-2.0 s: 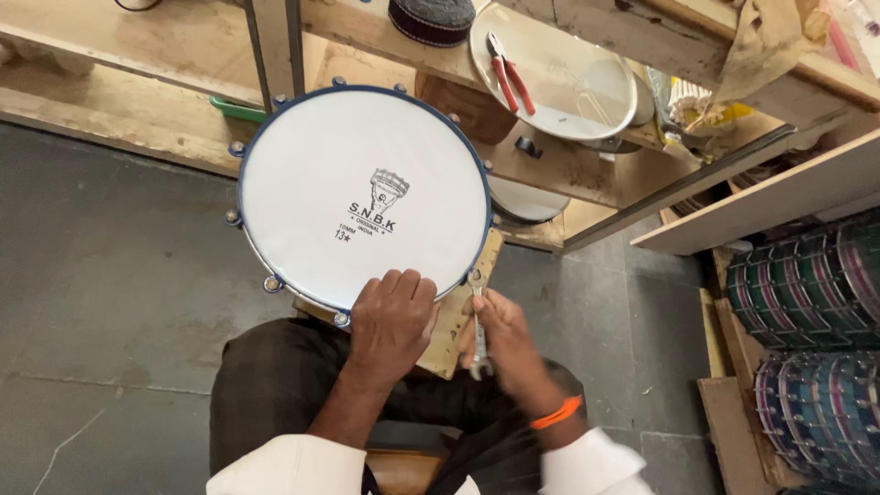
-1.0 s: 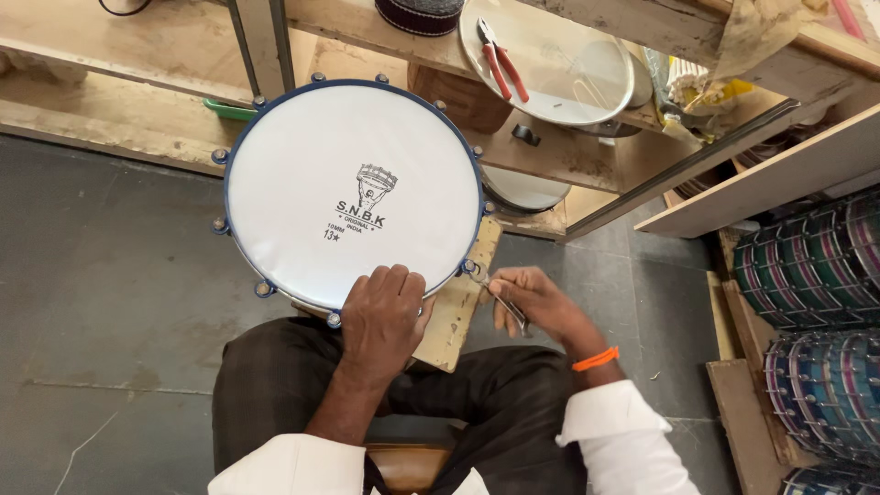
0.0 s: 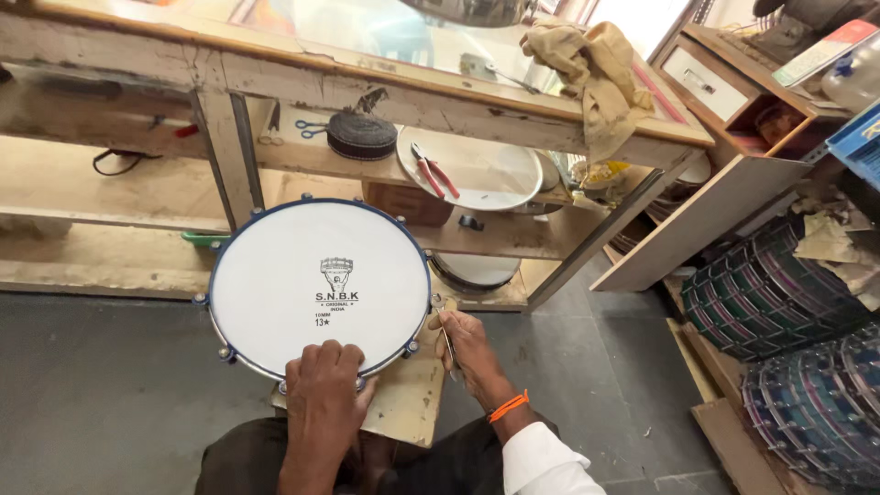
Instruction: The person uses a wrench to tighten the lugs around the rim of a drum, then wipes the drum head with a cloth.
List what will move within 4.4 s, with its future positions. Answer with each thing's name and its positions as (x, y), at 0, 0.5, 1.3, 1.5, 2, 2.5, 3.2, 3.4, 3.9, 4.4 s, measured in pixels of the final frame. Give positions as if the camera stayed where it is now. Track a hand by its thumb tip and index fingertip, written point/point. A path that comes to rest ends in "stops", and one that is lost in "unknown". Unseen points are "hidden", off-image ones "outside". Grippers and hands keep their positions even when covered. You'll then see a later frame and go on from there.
silver open-ended wrench: (445, 334) (429, 352) (473, 351) (467, 356) (455, 338) (414, 382) (452, 351) (437, 370) (459, 359) (450, 352)
left hand: (375, 385)/(359, 359) (388, 366)/(375, 365) (388, 363)/(377, 357) (381, 363)/(370, 360) (378, 366)/(365, 365) stops
right hand: (443, 312)/(432, 328) (431, 345)/(421, 337) (478, 354)/(473, 360) (472, 357)/(467, 359) (454, 336)/(454, 340) (417, 366)/(404, 369) (443, 340)/(441, 352) (431, 364)/(427, 368) (456, 349)/(449, 368) (443, 344)/(450, 364)

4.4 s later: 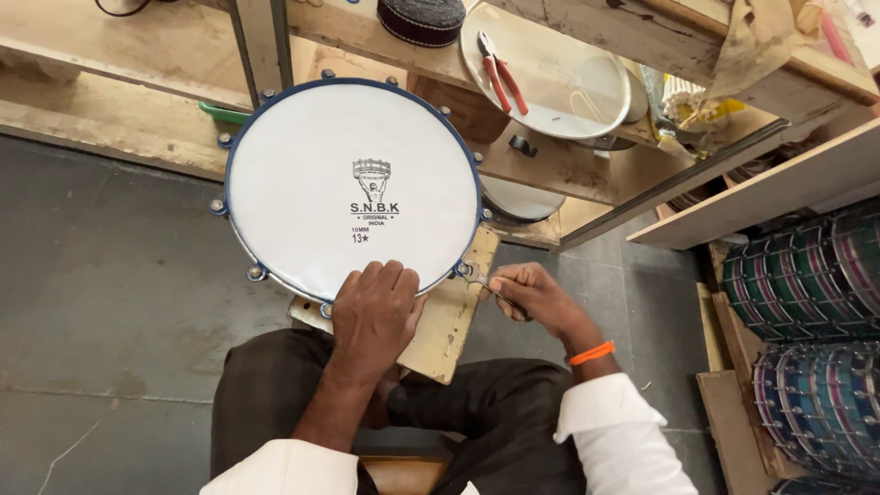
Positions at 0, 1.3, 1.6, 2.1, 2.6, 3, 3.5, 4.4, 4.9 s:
silver open-ended wrench: (495, 289) (505, 315) (497, 303) (485, 296) (512, 299) (493, 304) (461, 311) (490, 309) (473, 310)
right hand: (489, 279)/(492, 301) (509, 304)/(494, 313) (500, 294)/(489, 310) (483, 290)/(481, 301) (510, 289)/(490, 299) (488, 289)/(478, 305) (453, 292)/(436, 303) (488, 294)/(476, 311) (469, 286)/(457, 301)

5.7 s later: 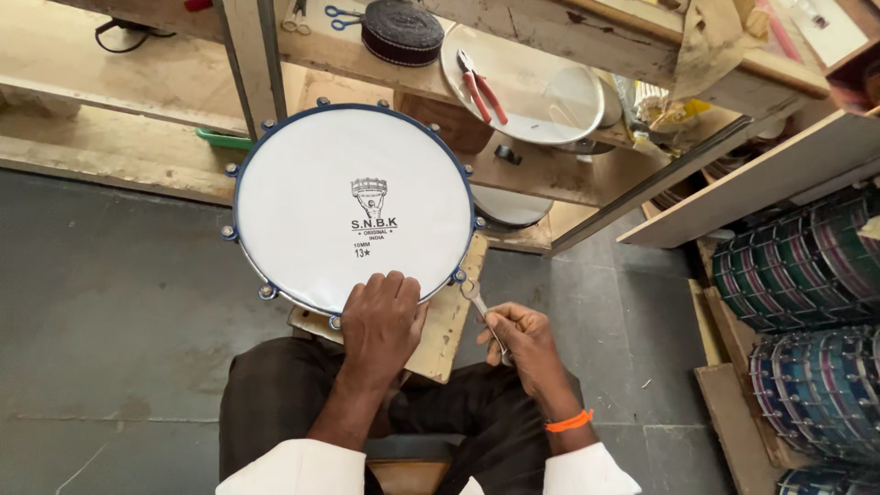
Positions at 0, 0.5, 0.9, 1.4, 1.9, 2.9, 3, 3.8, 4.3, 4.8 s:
silver open-ended wrench: (487, 319) (490, 296) (469, 304) (474, 266) (473, 266) (476, 269) (477, 270) (470, 263) (480, 254) (492, 257)
left hand: (421, 301)/(410, 301) (423, 305)/(411, 302) (426, 296)/(419, 292) (406, 318)/(395, 290) (409, 311)/(395, 306) (251, 318)/(233, 343) (250, 318)/(235, 344) (235, 336)/(249, 353) (239, 328)/(242, 343) (190, 198)/(169, 189)
right hand: (491, 312)/(481, 315) (492, 291)/(487, 299) (470, 299)/(454, 305) (476, 263)/(460, 266) (476, 263)/(461, 258) (480, 265)/(465, 264) (481, 265)/(467, 265) (475, 258)/(462, 256) (487, 252)/(473, 249) (495, 253)/(482, 252)

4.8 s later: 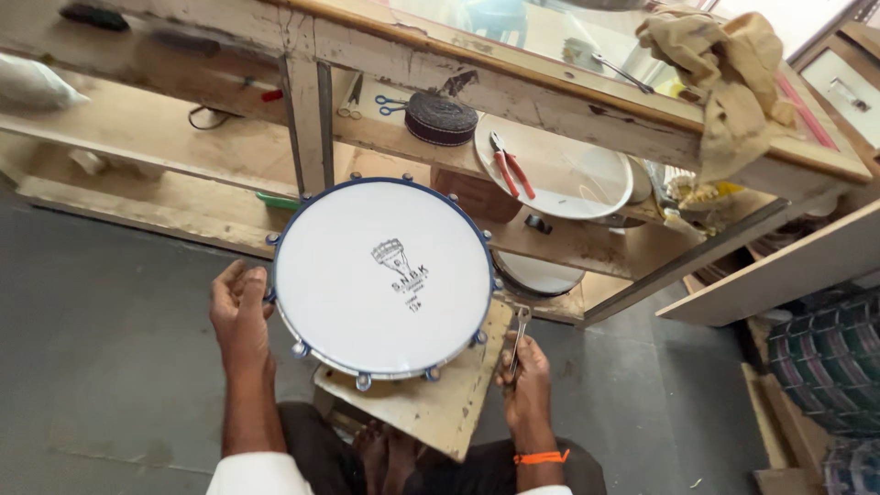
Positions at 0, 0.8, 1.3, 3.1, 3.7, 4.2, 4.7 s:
silver open-ended wrench: (518, 341) (479, 356) (478, 351) (466, 373) (471, 358) (473, 355) (513, 375)
left hand: (253, 272)/(239, 263) (134, 244)/(101, 211) (159, 141)/(116, 94) unknown
right hand: (522, 337)/(509, 335) (472, 352)/(467, 353) (474, 352)/(468, 353) (464, 370)/(470, 360) (465, 365)/(473, 352) (474, 373)/(481, 363) (523, 376)/(515, 393)

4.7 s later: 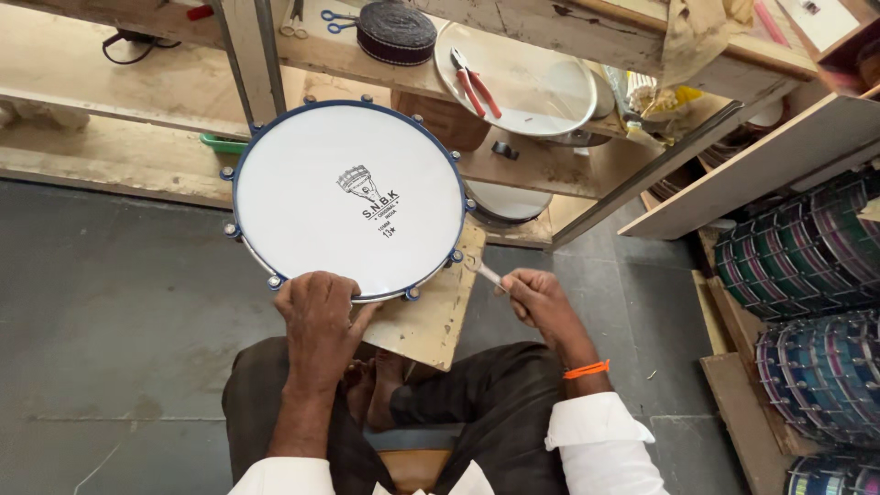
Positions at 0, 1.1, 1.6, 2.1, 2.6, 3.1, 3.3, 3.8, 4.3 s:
silver open-ended wrench: (495, 278) (466, 273) (492, 267) (464, 290) (500, 277) (486, 268) (460, 293) (497, 281) (487, 271)
left hand: (378, 307)/(355, 287) (391, 299)/(370, 292) (389, 305)/(368, 297) (397, 306)/(376, 294) (390, 303)/(364, 295) (388, 306)/(366, 298) (393, 307)/(374, 297) stops
right hand: (505, 277)/(498, 294) (470, 268)/(456, 278) (498, 264)/(488, 280) (460, 280)/(446, 292) (501, 267)/(490, 284) (484, 266)/(478, 283) (462, 277)/(448, 290) (493, 269)/(485, 288) (488, 267)/(482, 286)

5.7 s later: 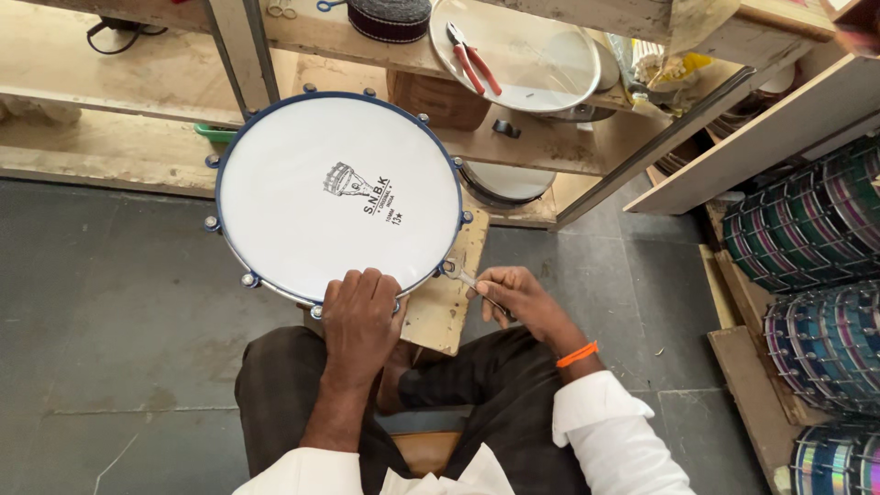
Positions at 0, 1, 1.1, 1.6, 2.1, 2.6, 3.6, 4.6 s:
left hand: (404, 295)/(393, 293) (404, 290)/(389, 293) (406, 292)/(391, 294) (404, 297)/(390, 298) (405, 294)/(390, 297) (406, 298)/(392, 296) (411, 294)/(396, 295) (390, 309)/(381, 294)
right hand: (477, 281)/(472, 296) (486, 283)/(469, 299) (480, 282)/(465, 299) (465, 289)/(455, 306) (504, 278)/(487, 294) (474, 274)/(466, 294) (473, 284)/(463, 305) (482, 250)/(465, 251)

